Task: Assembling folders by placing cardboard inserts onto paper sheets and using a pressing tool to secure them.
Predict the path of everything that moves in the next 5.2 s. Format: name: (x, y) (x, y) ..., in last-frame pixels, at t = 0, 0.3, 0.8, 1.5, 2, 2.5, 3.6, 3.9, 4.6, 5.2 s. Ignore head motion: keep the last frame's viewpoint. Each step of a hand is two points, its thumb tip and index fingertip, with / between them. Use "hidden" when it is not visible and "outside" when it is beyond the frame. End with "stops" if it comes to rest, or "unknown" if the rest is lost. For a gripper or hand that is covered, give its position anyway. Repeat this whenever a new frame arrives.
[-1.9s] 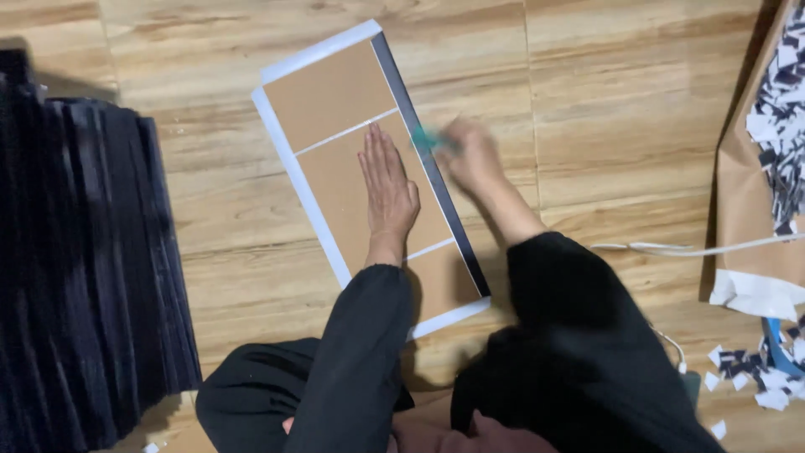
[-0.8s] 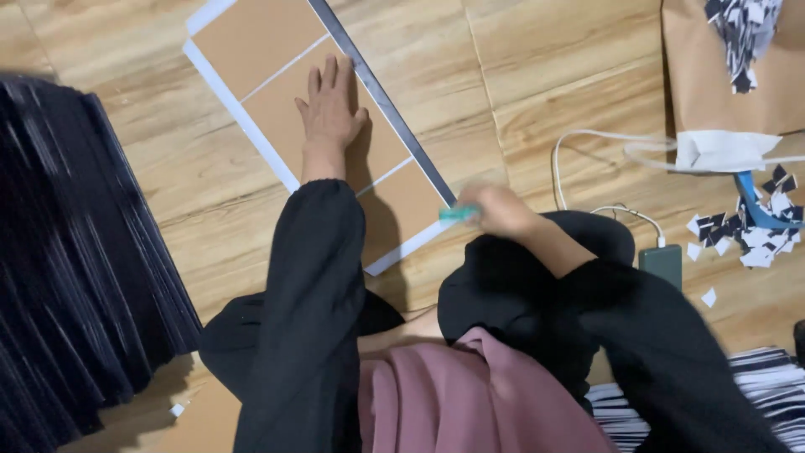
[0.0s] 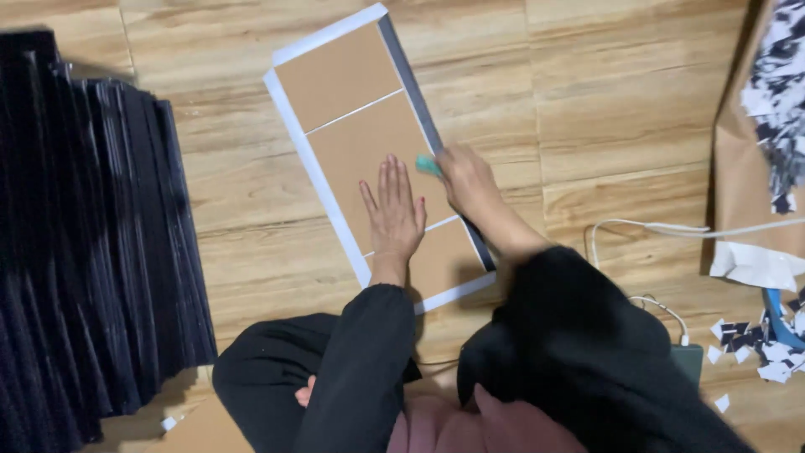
cardboard-lined folder with dark paper edges: (381, 161) (380, 161) (381, 154) (390, 170) (367, 176) (429, 274) (356, 233) (357, 214) (362, 214) (368, 207)
teal pressing tool: (431, 166) (422, 47) (398, 46) (533, 232) (569, 238) (581, 232) (563, 239) stops
left hand: (422, 200)/(402, 164) (421, 197)/(399, 160) (417, 192)/(396, 155) (430, 219)/(444, 173) (457, 221)/(458, 217) (464, 279)/(462, 287) (323, 246)/(275, 237) (333, 254)/(294, 235) (408, 226)/(444, 196) (390, 237)/(415, 167)
right hand: (440, 175)/(436, 163) (420, 62)/(429, 57) (411, 58)/(405, 45) (537, 254)/(547, 231) (577, 229)/(602, 213) (565, 243)/(578, 227) (463, 311)/(450, 244) (459, 271)/(467, 223) (465, 272)/(458, 233) (469, 283)/(456, 236)

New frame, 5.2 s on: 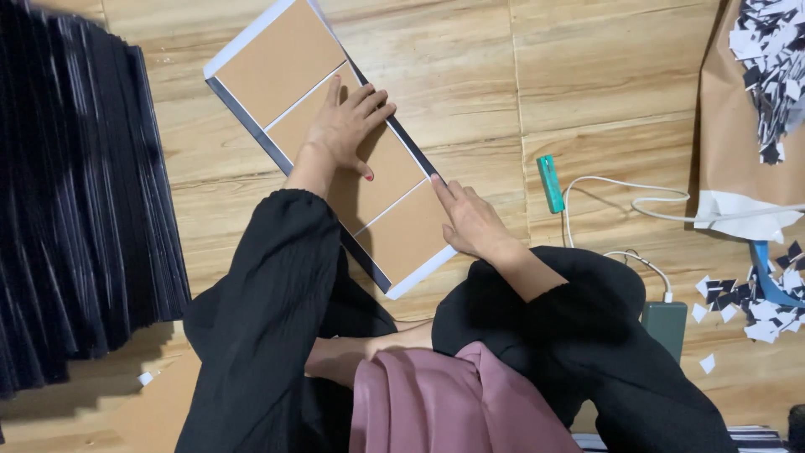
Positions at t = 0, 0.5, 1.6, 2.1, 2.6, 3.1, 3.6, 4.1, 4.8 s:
teal pressing tool: (551, 184) (551, 184) (434, 163) (452, 191) (435, 155) (382, 119) (370, 56) (338, 37) (309, 23)
left hand: (369, 180)/(394, 105) (422, 201)/(425, 150) (401, 178)/(415, 152) (399, 178)/(415, 151) (397, 180)/(412, 152) (397, 184)/(411, 155) (397, 183)/(411, 156) (399, 178)/(411, 151) (395, 173)/(403, 148)
right hand: (449, 229)/(437, 179) (448, 223)/(441, 185) (448, 175)/(440, 156) (464, 201)/(464, 188) (442, 167)/(439, 154) (395, 130)/(390, 118) (372, 75)/(373, 54) (346, 55)/(344, 37) (324, 43)/(320, 24)

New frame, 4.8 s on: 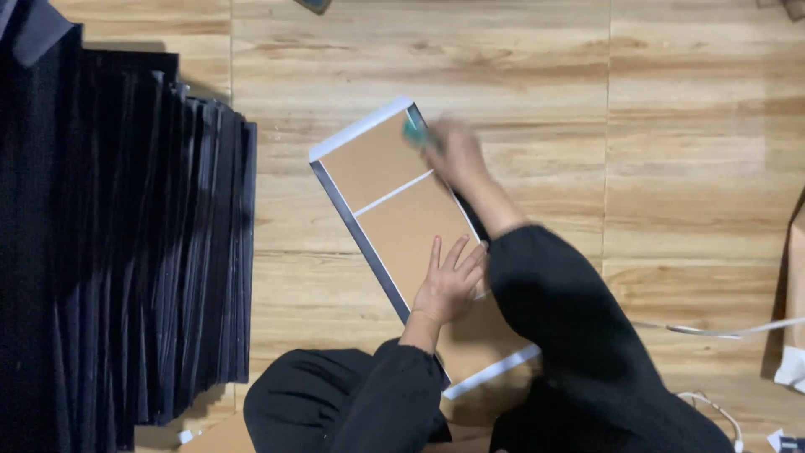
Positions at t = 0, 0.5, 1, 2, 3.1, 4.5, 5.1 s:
cardboard-lined folder with dark paper edges: (425, 245) (426, 241) (429, 243) (429, 241) (433, 251) (530, 264) (437, 270)
teal pressing tool: (416, 132) (413, 106) (449, 184) (488, 263) (536, 334) (636, 312) (636, 312)
left hand: (470, 278)/(484, 257) (476, 279)/(488, 251) (472, 278)/(492, 254) (471, 273)/(485, 239) (483, 266)/(488, 240) (453, 356)/(442, 310) (288, 230)/(288, 220)
right hand: (426, 149)/(426, 132) (419, 118)/(417, 103) (463, 195)/(461, 180) (496, 276)/(491, 261) (553, 357)/(547, 334) (561, 329)/(556, 313) (565, 278)/(561, 273)

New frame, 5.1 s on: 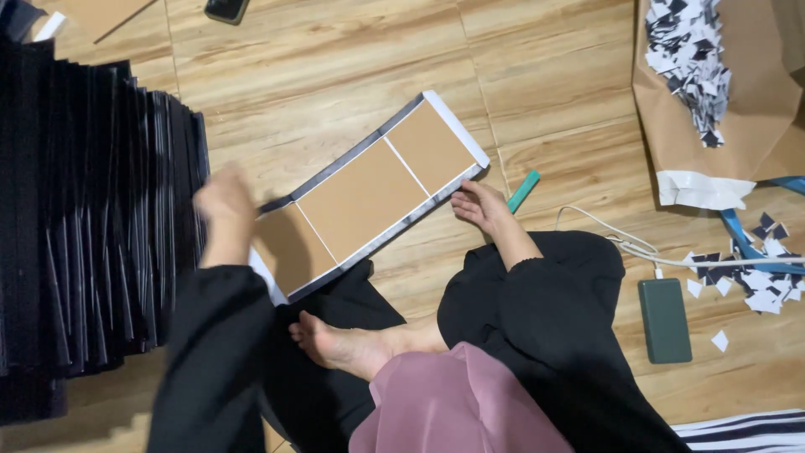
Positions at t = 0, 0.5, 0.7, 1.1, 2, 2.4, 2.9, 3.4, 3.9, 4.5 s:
cardboard-lined folder with dark paper edges: (362, 201) (361, 207) (362, 194) (352, 206) (341, 204) (328, 214) (327, 209) stops
teal pressing tool: (523, 191) (523, 191) (523, 191) (523, 191) (524, 176) (455, 156) (423, 157) (441, 224) (415, 127) (409, 119)
left hand: (233, 188)/(233, 185) (415, 241)/(408, 209) (397, 239)/(400, 209) (382, 245)/(390, 212) (416, 213)/(441, 160) (429, 203)/(430, 167) (427, 200)/(425, 170) (413, 193)/(427, 159) (413, 191)/(420, 159) (407, 189)/(404, 146)
right hand: (464, 182)/(467, 188) (479, 178)/(492, 179) (476, 196)/(488, 189) (461, 200)/(470, 175) (481, 178)/(486, 170) (460, 164)/(458, 140) (435, 158)/(424, 147) (455, 216)/(440, 211) (423, 142)/(414, 120) (420, 124)/(408, 113)

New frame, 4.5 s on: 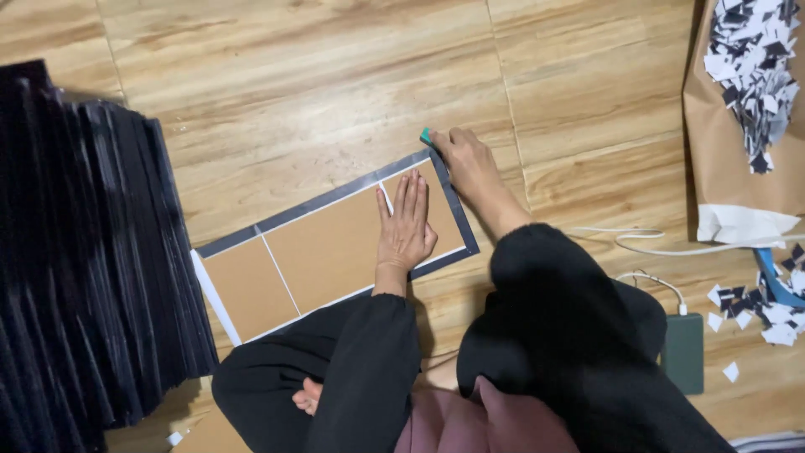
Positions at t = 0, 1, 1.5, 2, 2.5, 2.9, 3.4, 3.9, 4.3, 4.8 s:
cardboard-lined folder with dark paper edges: (336, 248) (315, 265) (435, 305) (437, 223) (376, 248) (347, 262) (340, 258) stops
teal pressing tool: (429, 137) (533, 219) (553, 235) (551, 228) (549, 222) (549, 222) (549, 222) (549, 222) (529, 217) (458, 176)
left hand: (426, 223)/(424, 178) (437, 231)/(446, 219) (423, 198)/(427, 190) (27, 224)/outside (364, 280)/(340, 254) (437, 277)/(427, 239) (452, 254)/(435, 217) (451, 247)/(457, 206) (453, 245)/(458, 204) (452, 243)/(453, 208)
right hand: (445, 150)/(430, 136) (537, 238)/(557, 212) (555, 243)/(576, 224) (651, 218)/(599, 202) (496, 242)/(507, 215) (463, 239)/(479, 214) (455, 241)/(456, 202) (451, 241)/(445, 219) (530, 232)/(543, 202) (463, 191)/(462, 171)

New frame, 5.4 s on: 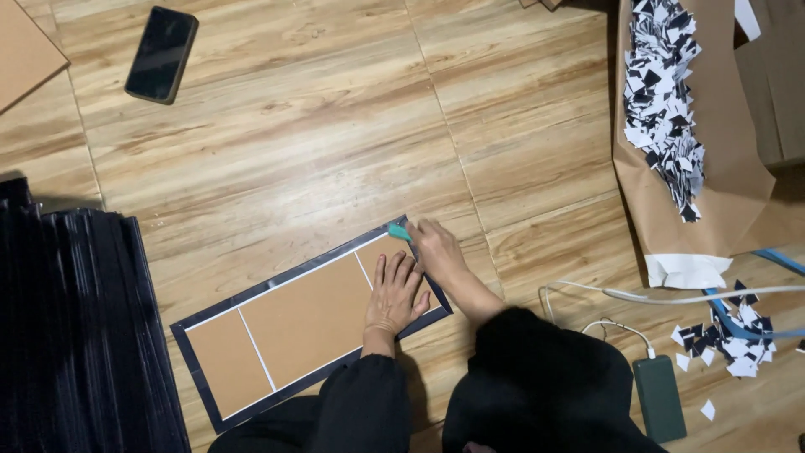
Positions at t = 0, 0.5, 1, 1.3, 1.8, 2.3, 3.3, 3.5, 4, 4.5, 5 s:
cardboard-lined folder with dark paper edges: (311, 322) (310, 320) (312, 321) (312, 319) (312, 320) (314, 329) (312, 326) (312, 324) (332, 300) (368, 290) (361, 288)
teal pressing tool: (400, 233) (398, 234) (407, 249) (400, 226) (442, 320) (416, 277) (401, 226) (394, 197) (435, 245) (449, 319) (416, 236)
left hand: (429, 292)/(422, 264) (428, 289)/(417, 268) (428, 292)/(420, 267) (418, 288)/(409, 259) (400, 282)/(400, 244) (381, 318)/(362, 287) (380, 315)/(359, 284) (379, 314)/(356, 282) (391, 323)/(392, 291) (407, 362)/(406, 327) (409, 354)/(400, 318)
right hand: (412, 245)/(409, 230) (408, 246)/(406, 233) (417, 261)/(413, 247) (410, 238)/(408, 229) (455, 337)/(453, 325) (428, 293)/(417, 283) (413, 244)/(405, 236) (403, 210)/(397, 182) (442, 260)/(448, 250) (458, 346)/(457, 321) (411, 253)/(413, 224)

